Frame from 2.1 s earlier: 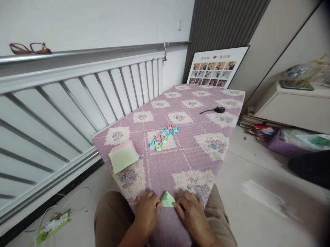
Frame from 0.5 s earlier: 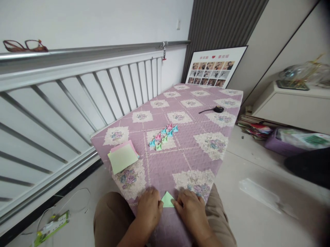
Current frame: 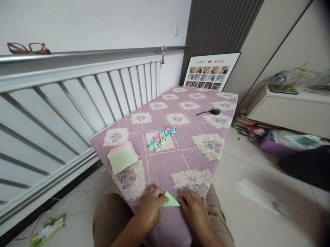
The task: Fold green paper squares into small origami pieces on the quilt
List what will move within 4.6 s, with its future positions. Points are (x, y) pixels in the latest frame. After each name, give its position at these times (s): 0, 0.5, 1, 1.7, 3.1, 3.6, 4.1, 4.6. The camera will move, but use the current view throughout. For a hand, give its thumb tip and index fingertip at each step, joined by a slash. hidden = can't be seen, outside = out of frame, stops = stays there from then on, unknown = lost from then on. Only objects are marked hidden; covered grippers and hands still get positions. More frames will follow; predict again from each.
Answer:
folded green paper square: (170, 200) (167, 198) (167, 197) (166, 198) (163, 200) (163, 203) (163, 202) (168, 201)
left hand: (163, 201)/(169, 201) (159, 202)/(167, 200) (160, 211)/(167, 204) (166, 213)/(168, 204) (162, 214)/(167, 205) (154, 219)/(159, 206) (159, 218)/(165, 206) (165, 216)/(169, 205)
right hand: (181, 197)/(180, 200) (170, 209)/(164, 203) (171, 212)/(164, 204) (172, 198)/(170, 187) (168, 201)/(166, 202) (168, 203)/(165, 202) (169, 203)/(165, 202) (190, 200)/(190, 194)

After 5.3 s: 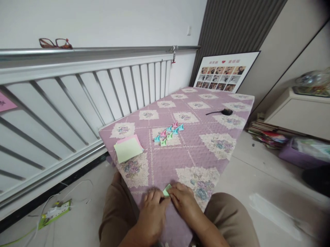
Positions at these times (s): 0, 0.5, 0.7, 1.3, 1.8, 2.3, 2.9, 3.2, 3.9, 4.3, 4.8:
folded green paper square: (167, 191) (168, 192) (167, 192) (167, 192) (162, 198) (164, 204) (164, 221) (163, 223) (164, 222) (161, 204) (157, 207)
left hand: (163, 205)/(171, 197) (162, 196)/(166, 195) (163, 197)/(166, 194) (162, 191)/(166, 192) (163, 202)/(163, 204) (160, 203)/(158, 209) (157, 214)/(157, 217) (158, 217)/(158, 218) (158, 217)/(158, 222) (157, 205)/(159, 209) (161, 210)/(164, 201)
right hand: (171, 192)/(167, 194) (171, 197)/(167, 194) (171, 196)/(168, 194) (171, 194)/(171, 197) (165, 201)/(169, 210) (165, 202)/(170, 211) (168, 217)/(167, 220) (168, 221)/(166, 223) (166, 214)/(166, 222) (166, 211)/(169, 222) (169, 218)/(165, 219)

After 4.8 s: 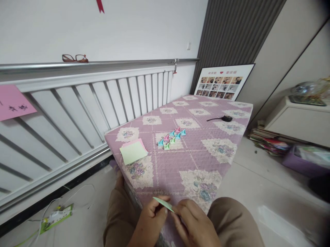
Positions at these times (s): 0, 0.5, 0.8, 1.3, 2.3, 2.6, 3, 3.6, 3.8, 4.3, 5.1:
folded green paper square: (164, 204) (165, 205) (164, 204) (166, 206) (168, 208) (169, 213) (170, 219) (169, 223) (169, 223) (169, 226) (173, 231)
left hand: (168, 207)/(170, 199) (165, 205)/(168, 196) (167, 208)/(169, 198) (169, 213)/(171, 198) (167, 213)/(171, 203) (166, 210)/(165, 215) (167, 217)/(164, 222) (166, 222)/(164, 224) (166, 221)/(163, 223) (166, 224)/(163, 225) (170, 231)/(174, 233)
right hand: (176, 211)/(172, 214) (172, 215)/(169, 216) (172, 212)/(172, 221) (172, 213)/(172, 217) (173, 212)/(174, 218) (172, 210)/(174, 220) (171, 217)/(175, 225) (172, 223)/(173, 227) (172, 222)/(172, 226) (171, 220)/(172, 226) (173, 213)/(170, 212)

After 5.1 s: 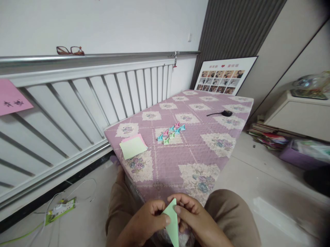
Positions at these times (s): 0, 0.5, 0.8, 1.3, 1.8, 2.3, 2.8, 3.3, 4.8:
folded green paper square: (172, 220) (172, 213) (169, 209) (169, 211) (167, 215) (171, 210) (175, 200) (175, 204) (167, 201)
left hand: (169, 220)/(173, 222) (172, 213)/(176, 203) (174, 217)/(175, 207) (171, 211)/(167, 211) (169, 203)/(168, 209) (163, 196)/(167, 195) (169, 216)/(168, 189) (158, 209)/(171, 195) (168, 207)/(172, 204)
right hand: (172, 204)/(169, 203) (172, 198)/(173, 202) (171, 198)/(173, 203) (171, 200)/(173, 204) (171, 199)/(173, 206) (175, 194)/(180, 203) (183, 187)/(183, 195) (181, 188)/(184, 197) (176, 201)/(172, 202)

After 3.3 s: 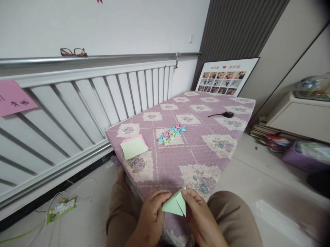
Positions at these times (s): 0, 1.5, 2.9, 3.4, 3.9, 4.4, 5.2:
folded green paper square: (175, 204) (168, 201) (164, 206) (165, 208) (166, 208) (165, 206) (164, 205)
left hand: (159, 209)/(171, 195) (169, 207)/(173, 204) (163, 206)/(169, 207) (162, 210)/(170, 212) (163, 210)/(169, 213) (162, 210)/(170, 210) (162, 210)/(168, 206)
right hand: (181, 189)/(184, 198) (177, 201)/(173, 202) (176, 208)/(174, 214) (175, 210)/(174, 215) (173, 208)/(174, 215) (173, 210)/(172, 211) (172, 209)/(170, 213)

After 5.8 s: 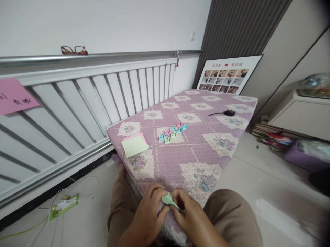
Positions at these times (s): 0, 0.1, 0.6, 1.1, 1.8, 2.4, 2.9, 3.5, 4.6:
left hand: (163, 206)/(168, 196) (162, 203)/(167, 197) (163, 201)/(167, 198) (164, 206)/(166, 209) (165, 203)/(163, 204) (162, 200)/(163, 202) (161, 199)/(162, 201) (168, 201)/(164, 204) (171, 206)/(171, 201)
right hand: (177, 206)/(173, 203) (176, 204)/(173, 204) (178, 205)/(175, 206) (178, 205)/(174, 205) (176, 202)/(180, 209) (174, 201)/(175, 207) (172, 201)/(172, 207) (173, 199)/(172, 203) (171, 203)/(173, 207)

